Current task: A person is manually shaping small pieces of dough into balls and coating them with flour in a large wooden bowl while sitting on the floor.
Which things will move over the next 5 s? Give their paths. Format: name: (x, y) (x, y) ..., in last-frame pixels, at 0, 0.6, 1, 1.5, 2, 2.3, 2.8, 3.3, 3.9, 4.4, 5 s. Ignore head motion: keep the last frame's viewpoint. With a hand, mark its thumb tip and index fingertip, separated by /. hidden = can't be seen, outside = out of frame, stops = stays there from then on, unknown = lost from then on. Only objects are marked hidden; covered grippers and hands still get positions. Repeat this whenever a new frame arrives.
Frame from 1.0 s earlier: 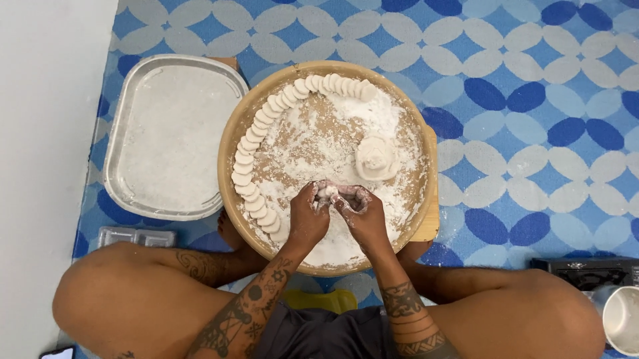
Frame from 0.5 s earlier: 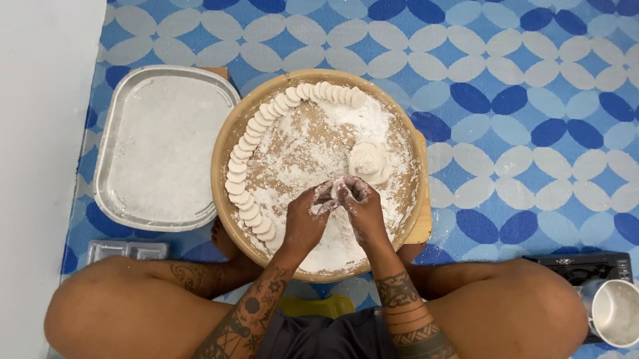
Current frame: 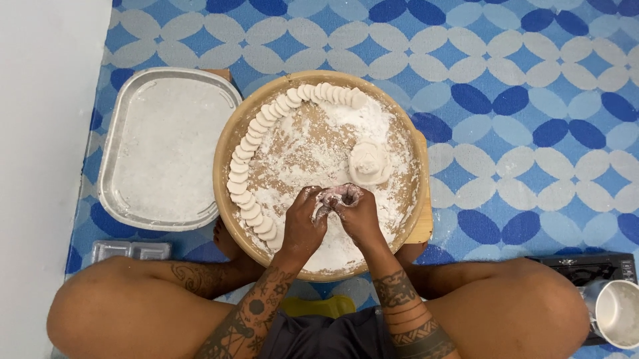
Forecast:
left hand: (324, 207)/(329, 192) (332, 202)/(327, 195) (337, 211)/(332, 187) (328, 203)/(333, 194) (331, 208)/(332, 189) (334, 204)/(330, 187) (334, 204)/(332, 192) (328, 197)/(323, 187) (322, 212)/(326, 204) (334, 211)/(317, 185) (329, 208)/(326, 203)
right hand: (327, 197)/(327, 189) (346, 188)/(340, 187) (348, 182)/(343, 189) (338, 190)/(340, 187) (348, 186)/(339, 188) (350, 187)/(341, 189) (345, 186)/(337, 189) (336, 200)/(332, 199) (338, 204)/(337, 206) (342, 195)/(341, 193) (341, 198)/(341, 196)

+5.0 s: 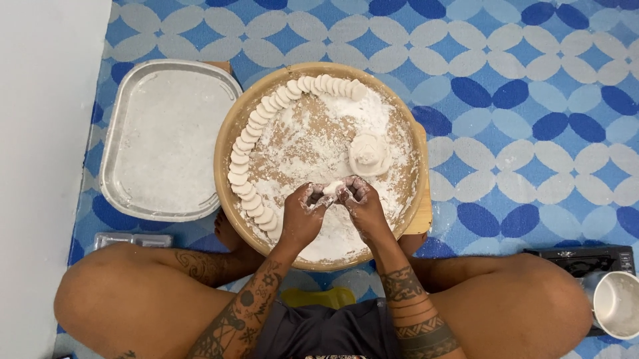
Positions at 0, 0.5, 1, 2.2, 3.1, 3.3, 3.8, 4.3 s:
small white dough piece: (333, 187) (327, 183) (328, 185) (334, 169) (330, 168) (330, 176) (335, 176) (341, 172)
left hand: (330, 198)/(327, 193) (332, 192)/(320, 182) (325, 196)/(320, 177) (331, 185)/(325, 169) (327, 185)/(319, 164) (325, 185)/(322, 170) (331, 183)/(322, 174) (338, 188)/(335, 165)
right hand: (342, 188)/(341, 187) (341, 184)/(340, 178) (338, 185)/(335, 179) (342, 163)/(337, 163) (338, 169)/(335, 170) (336, 172)/(334, 167) (342, 173)/(340, 170) (347, 171)/(342, 171)

